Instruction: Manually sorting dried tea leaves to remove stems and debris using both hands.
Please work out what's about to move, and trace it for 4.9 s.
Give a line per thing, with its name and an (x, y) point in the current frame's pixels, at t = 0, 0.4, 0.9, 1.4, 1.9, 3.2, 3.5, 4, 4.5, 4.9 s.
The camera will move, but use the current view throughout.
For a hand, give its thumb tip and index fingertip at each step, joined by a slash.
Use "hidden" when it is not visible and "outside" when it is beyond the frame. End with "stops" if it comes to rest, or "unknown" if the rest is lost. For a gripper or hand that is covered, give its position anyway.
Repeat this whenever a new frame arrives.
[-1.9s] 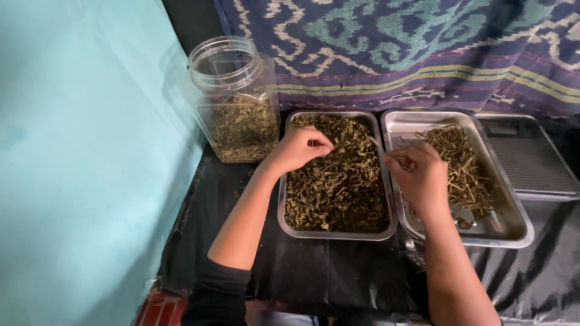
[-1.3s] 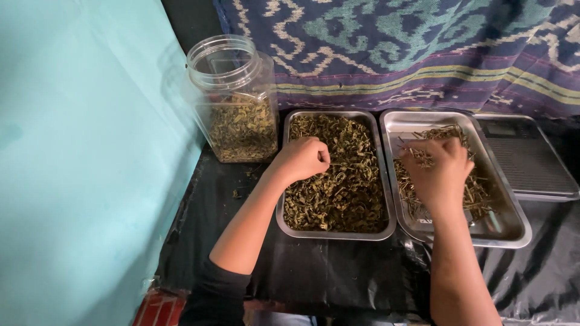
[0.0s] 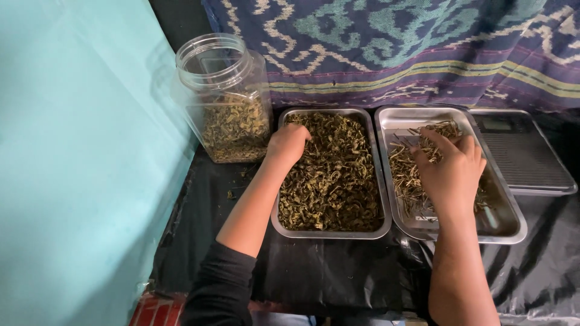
dried tea stem with dark leaves: hidden hidden (344, 157) (361, 158) hidden hidden hidden hidden hidden hidden
thin dried tea stem: hidden hidden hidden hidden hidden hidden hidden hidden (343, 167) (381, 155)
left hand: (296, 144)/(308, 138) (298, 144)/(307, 151) (340, 148)/(337, 156) (359, 155)/(354, 162) (286, 138)/(289, 150) (340, 160)/(339, 159) (287, 153)/(287, 153) (305, 151)/(300, 161) (338, 166)/(334, 171) (313, 144)/(316, 145)
right hand: (415, 151)/(426, 129) (410, 152)/(422, 130) (354, 164)/(356, 152) (362, 151)/(350, 166) (431, 144)/(441, 144) (354, 161)/(357, 156) (413, 149)/(419, 145) (391, 149)/(398, 147) (346, 170)/(347, 163) (380, 155)/(384, 157)

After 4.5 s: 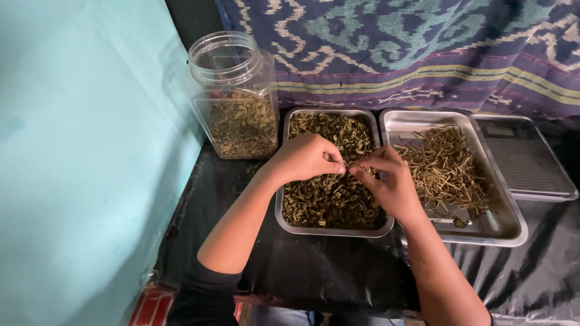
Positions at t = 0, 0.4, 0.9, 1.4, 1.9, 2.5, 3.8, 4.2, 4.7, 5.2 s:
thin dried tea stem: (348, 168) (386, 157) hidden hidden hidden hidden hidden hidden hidden hidden
thin dried tea stem: hidden hidden (336, 142) (380, 157) (388, 150) (427, 151) hidden hidden hidden hidden
left hand: (344, 166)/(339, 171) (318, 145)/(321, 146) (337, 138)/(335, 141) (383, 156)/(378, 152) (390, 154)/(384, 145) (328, 173)/(329, 171) (354, 178)/(348, 177) (336, 184)/(339, 183) (341, 191)/(341, 191) (349, 172)/(345, 178)
right hand: (351, 171)/(352, 164) (384, 157)/(389, 159) (365, 172)/(369, 171) (381, 157)/(366, 162) (384, 152)/(380, 163) (430, 154)/(436, 148) (364, 171)/(367, 170) (415, 151)/(424, 146) (413, 150)/(425, 136) (385, 156)/(394, 157)

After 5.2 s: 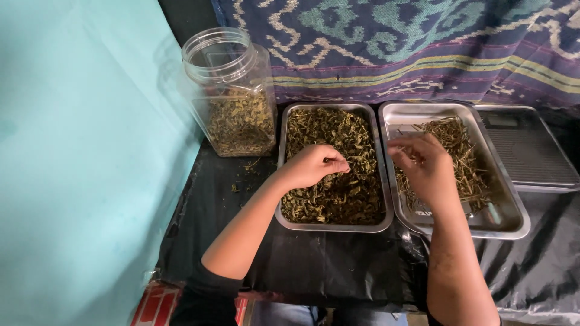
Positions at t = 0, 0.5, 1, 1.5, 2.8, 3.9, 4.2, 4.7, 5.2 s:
thin dried tea stem: (349, 170) (356, 160) hidden hidden hidden hidden hidden hidden hidden
left hand: (348, 166)/(345, 172) (358, 155)/(357, 163) (338, 198)/(342, 197) (326, 154)/(335, 148) (323, 160)/(333, 163) (319, 150)/(327, 144) (307, 128)/(310, 125) (311, 126)/(311, 137) (324, 142)/(328, 142)
right hand: (385, 149)/(394, 150) (353, 164)/(361, 157) (414, 151)/(417, 132) (414, 148)/(414, 133) (372, 167)/(368, 161) (375, 175)/(358, 171) (368, 166)/(360, 161) stops

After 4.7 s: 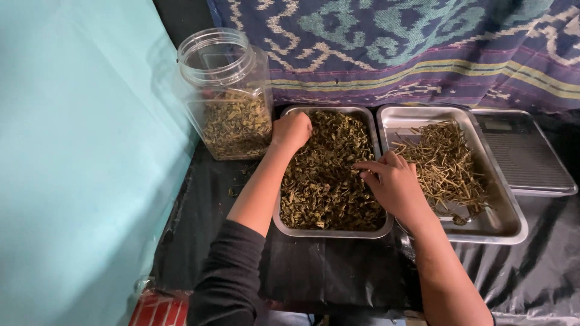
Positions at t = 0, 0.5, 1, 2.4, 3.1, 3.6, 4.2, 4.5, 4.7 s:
thin dried tea stem: hidden (324, 153) (345, 175) hidden hidden hidden hidden hidden hidden
left hand: (307, 130)/(307, 141) (321, 146)/(325, 147) (348, 182)/(342, 182) (331, 145)/(331, 144) (343, 153)/(337, 163) (351, 161)/(347, 159) (352, 164)/(353, 163) (362, 171)/(356, 157) (358, 163)/(351, 157)
right hand: (362, 173)/(358, 167) (363, 172)/(359, 163) (348, 177)/(344, 170) (409, 155)/(413, 139) (409, 154)/(412, 140) (402, 155)/(403, 143) (382, 162)/(379, 152) (366, 168)/(363, 162) (363, 170)/(363, 164)

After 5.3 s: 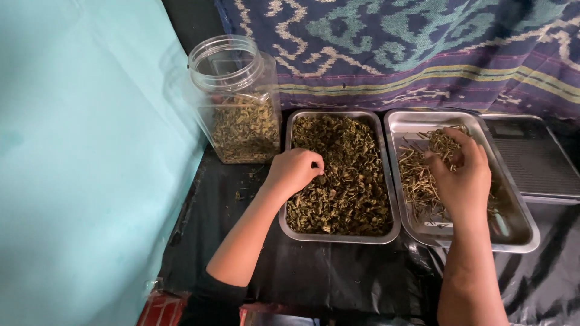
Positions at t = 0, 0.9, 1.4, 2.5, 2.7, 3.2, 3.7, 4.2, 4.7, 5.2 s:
leafy dried tea stem: hidden hidden hidden hidden hidden (354, 180) (371, 170) hidden hidden hidden
leafy dried tea stem: hidden hidden hidden hidden hidden hidden hidden hidden (327, 162) (351, 177)
left hand: (321, 169)/(321, 172) (311, 164)/(315, 162) (326, 171)/(327, 174) (329, 172)/(337, 169) (329, 171)/(331, 172) (354, 184)/(348, 182) (321, 143)/(325, 151) (303, 162)/(303, 160) (325, 160)/(325, 163) (351, 180)/(349, 178)
right hand: (429, 156)/(446, 131) (405, 164)/(414, 162) (415, 161)/(424, 151) (436, 159)/(439, 148) (438, 159)/(443, 148) (362, 185)/(356, 171) (375, 171)/(375, 169) (429, 160)/(441, 150) (423, 160)/(428, 148) (354, 185)/(354, 170)

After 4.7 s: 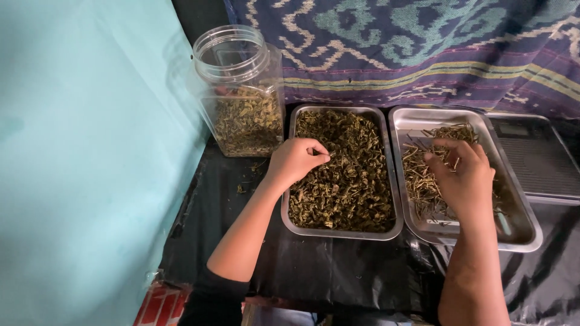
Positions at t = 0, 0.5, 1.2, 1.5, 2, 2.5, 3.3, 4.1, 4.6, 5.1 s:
leafy dried tea stem: (330, 158) (355, 173) hidden hidden hidden hidden hidden hidden hidden hidden
thin dried tea stem: hidden hidden hidden hidden (336, 158) (386, 159) hidden hidden hidden hidden
leafy dried tea stem: hidden hidden hidden hidden hidden hidden hidden (360, 171) (364, 178) (454, 152)
left hand: (329, 155)/(328, 158) (355, 175)/(352, 174) (303, 149)/(309, 145) (306, 152)/(303, 157) (335, 157)/(336, 156) (350, 154)/(347, 152) (322, 143)/(322, 143) (356, 173)/(347, 180) (365, 193)/(351, 185) (316, 143)/(326, 140)
right hand: (427, 157)/(432, 145) (357, 181)/(358, 166) (461, 163)/(474, 137) (439, 161)/(454, 136) (418, 163)/(420, 147) (388, 165)/(390, 160) (441, 154)/(456, 129) (359, 177)/(363, 165) (363, 178)/(367, 173) (454, 150)/(466, 144)

